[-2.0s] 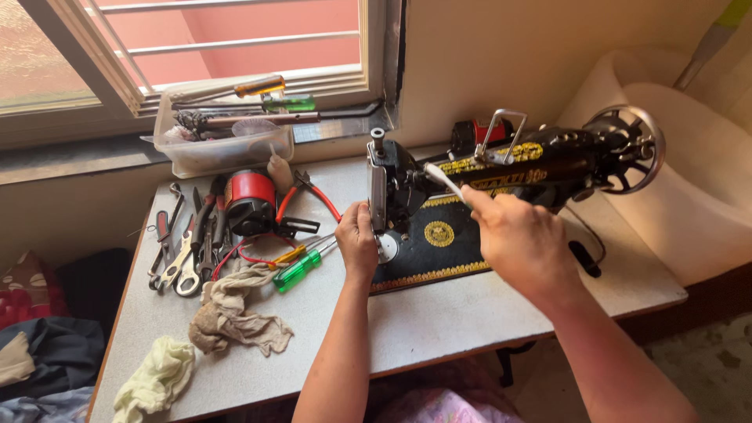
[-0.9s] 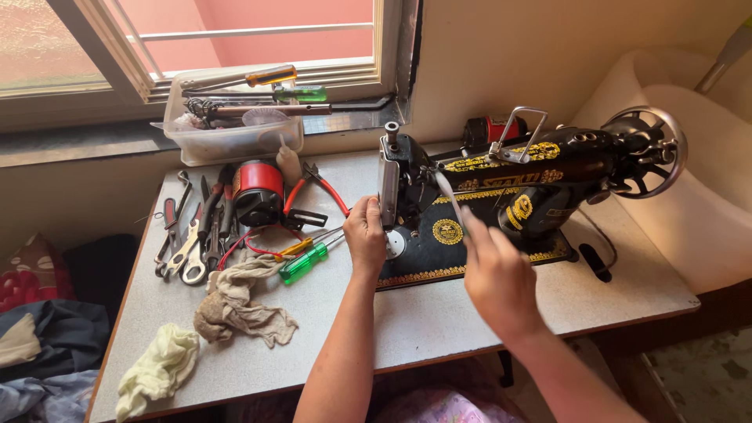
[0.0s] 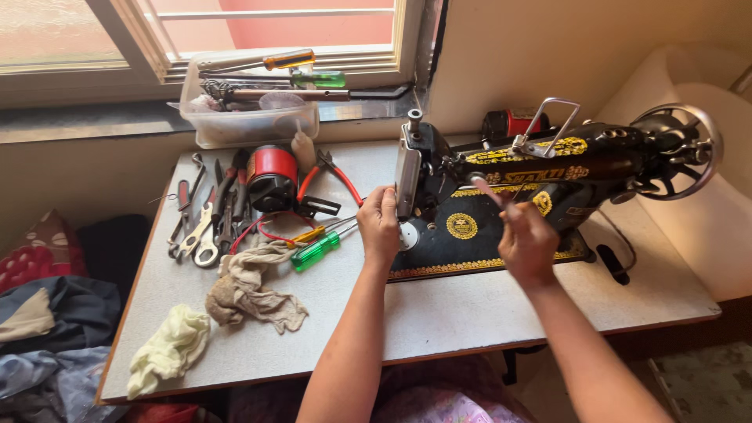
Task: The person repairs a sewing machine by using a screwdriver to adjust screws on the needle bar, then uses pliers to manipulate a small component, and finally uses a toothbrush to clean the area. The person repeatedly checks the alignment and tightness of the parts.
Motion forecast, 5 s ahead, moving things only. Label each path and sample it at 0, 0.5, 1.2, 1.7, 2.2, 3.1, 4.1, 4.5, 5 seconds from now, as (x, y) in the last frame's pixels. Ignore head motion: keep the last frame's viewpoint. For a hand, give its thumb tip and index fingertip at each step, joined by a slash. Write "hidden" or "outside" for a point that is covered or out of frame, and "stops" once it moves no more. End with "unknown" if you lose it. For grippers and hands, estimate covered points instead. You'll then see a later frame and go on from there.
white and green toothbrush: (499, 201) (494, 203) (450, 136) (442, 154) (491, 114) (432, 117) (405, 155) (395, 169) (443, 102)
left hand: (389, 187)/(398, 187) (387, 187)/(399, 187) (390, 187)/(395, 181) (389, 187)/(395, 182) (387, 185)/(392, 180) (386, 185)/(383, 171) (381, 189)/(386, 174) (379, 190)/(383, 177) (379, 187)/(379, 177)
right hand: (507, 203)/(502, 188) (508, 220)/(505, 190) (461, 149)/(463, 133) (464, 154)/(464, 158) (517, 125)/(509, 119) (438, 113)/(436, 120) (439, 130)/(437, 136) (418, 116)/(428, 124) (460, 97)/(448, 98)

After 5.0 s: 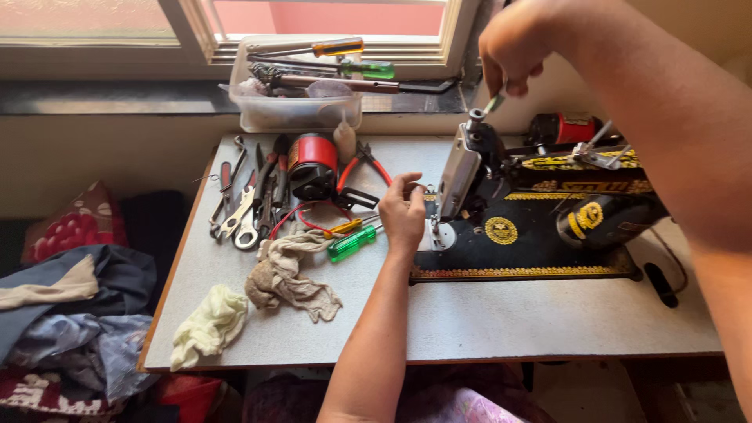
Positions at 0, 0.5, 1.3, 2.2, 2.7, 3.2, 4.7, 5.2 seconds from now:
white and green toothbrush: (493, 105) (502, 124) hidden hidden (509, 98) (393, 191) (411, 191) (418, 163)
left hand: (418, 187)/(419, 176) (417, 186)/(418, 176) (418, 187)/(419, 178) (421, 186)/(423, 177) (420, 185)/(421, 177) (382, 194)/(401, 168) (405, 186)/(411, 186) (404, 169)/(415, 162)
right hand: (513, 101)/(499, 101) (502, 114)/(496, 118) (495, 110)/(488, 121) (501, 109)/(494, 119) (554, 73)/(524, 85) (434, 220)/(427, 206) (467, 76)/(457, 80) (463, 76)/(456, 81)

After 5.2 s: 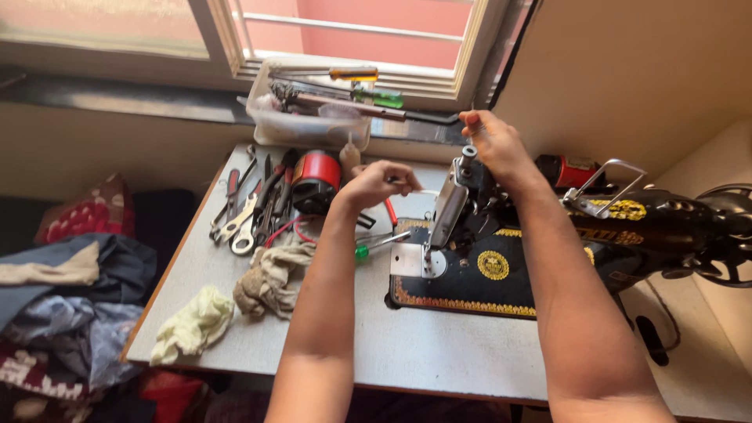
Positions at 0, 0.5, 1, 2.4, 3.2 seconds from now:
white and green toothbrush: (421, 190) (439, 187) (420, 194) (406, 189) (417, 195)
left hand: (407, 194)/(418, 189) (436, 196)/(442, 191) (405, 191)/(416, 194) (400, 190)/(400, 190) (406, 202)/(417, 197)
right hand: (471, 113)/(465, 116) (473, 115)/(466, 120) (474, 114)/(466, 122) (471, 120)/(460, 138) (461, 121)/(456, 144)

